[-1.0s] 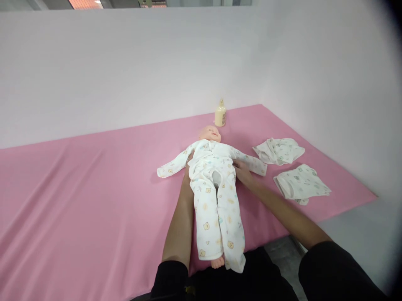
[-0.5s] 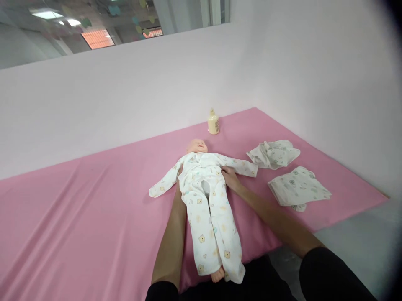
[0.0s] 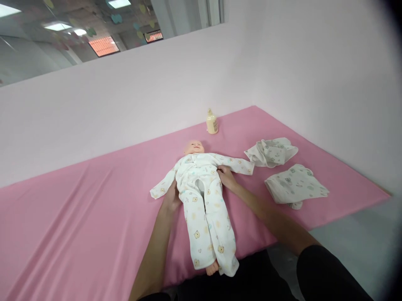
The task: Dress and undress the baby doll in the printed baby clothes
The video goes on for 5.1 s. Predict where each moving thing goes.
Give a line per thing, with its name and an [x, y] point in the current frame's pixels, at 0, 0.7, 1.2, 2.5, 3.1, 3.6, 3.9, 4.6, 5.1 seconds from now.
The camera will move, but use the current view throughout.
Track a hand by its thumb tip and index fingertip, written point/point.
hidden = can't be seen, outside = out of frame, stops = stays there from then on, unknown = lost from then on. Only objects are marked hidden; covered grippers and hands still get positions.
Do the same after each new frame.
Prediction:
white printed baby shirt: [197, 162] [192, 168] [192, 169] [192, 175] [196, 170] [198, 169] [198, 170] [199, 173] [198, 174]
white printed baby pants: [206, 214] [206, 229] stops
baby doll: [199, 175] [200, 183] stops
left hand: [181, 174]/[189, 175] [171, 174]/[169, 183] [180, 191]/[178, 200] [186, 196]/[182, 203] [205, 166]/[207, 167] [204, 158]/[204, 163] [210, 165]/[212, 167] [214, 195]/[214, 197] [197, 201]/[198, 194]
right hand: [217, 171]/[215, 172] [187, 178]/[189, 175] [194, 174]/[192, 175] [196, 189]/[198, 191] [216, 170]/[214, 174] [215, 172]/[214, 171] [214, 175]/[211, 176] [209, 183]/[210, 188] [220, 188]/[219, 191]

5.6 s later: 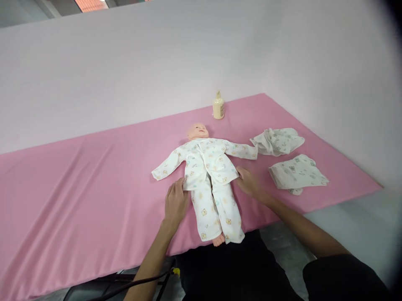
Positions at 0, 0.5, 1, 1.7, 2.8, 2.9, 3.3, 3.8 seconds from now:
white printed baby shirt: [207, 159] [205, 160] [205, 165] [201, 165] stops
white printed baby pants: [215, 207] [215, 207] [215, 207] [216, 214] [213, 212] [212, 212] [213, 214] [213, 218]
left hand: [185, 188]/[186, 180] [189, 185]/[187, 180] [184, 193]/[188, 199] [202, 244]/[207, 237] [209, 246]/[210, 240] [207, 247]/[209, 242] [208, 255]/[212, 255] [186, 193]/[184, 183]
right hand: [238, 175]/[239, 178] [233, 178]/[232, 179] [227, 176]/[223, 174] [233, 235]/[225, 218] [241, 236]/[229, 228] [239, 237]/[229, 230] [239, 245]/[231, 246] [227, 186]/[225, 174]

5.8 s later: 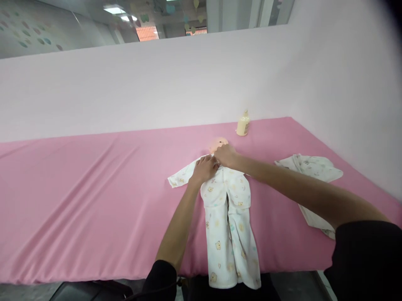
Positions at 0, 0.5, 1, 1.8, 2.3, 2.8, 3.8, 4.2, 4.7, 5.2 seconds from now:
left hand: [218, 164]/[218, 161] [223, 159]/[226, 155] [220, 158]/[222, 156] [220, 159]/[222, 159] [218, 159]/[219, 160] [218, 162]/[221, 162] [222, 169]/[226, 171] [230, 172]/[226, 172] [224, 171]/[222, 174] [224, 168]/[222, 169]
right hand: [220, 161]/[217, 161] [226, 157]/[229, 160] [225, 158]/[227, 160] [226, 158]/[227, 161] [230, 157]/[232, 158] [227, 168]/[226, 168] [230, 168]/[237, 171] [234, 171]/[238, 172] [233, 171]/[234, 173] [230, 171]/[239, 172]

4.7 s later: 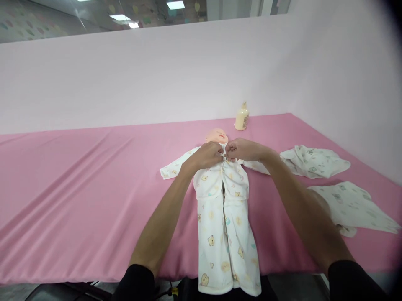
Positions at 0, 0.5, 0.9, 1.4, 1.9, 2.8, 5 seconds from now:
left hand: [219, 158]/[217, 161] [219, 154]/[217, 156] [219, 155]/[216, 158] [218, 163]/[217, 166] [224, 167]/[219, 169] [218, 164]/[211, 163] [216, 159]/[214, 161]
right hand: [229, 159]/[230, 160] [225, 158]/[236, 158] [228, 171]/[234, 170] [231, 166]/[230, 170] [236, 165]/[237, 167] [232, 167]/[234, 169] [234, 160]/[239, 158]

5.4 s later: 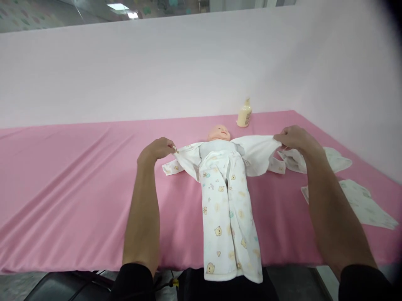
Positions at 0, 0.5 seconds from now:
left hand: [175, 153]/[175, 154] [196, 148]/[195, 147]
right hand: [276, 141]/[281, 143] [226, 142]/[226, 138]

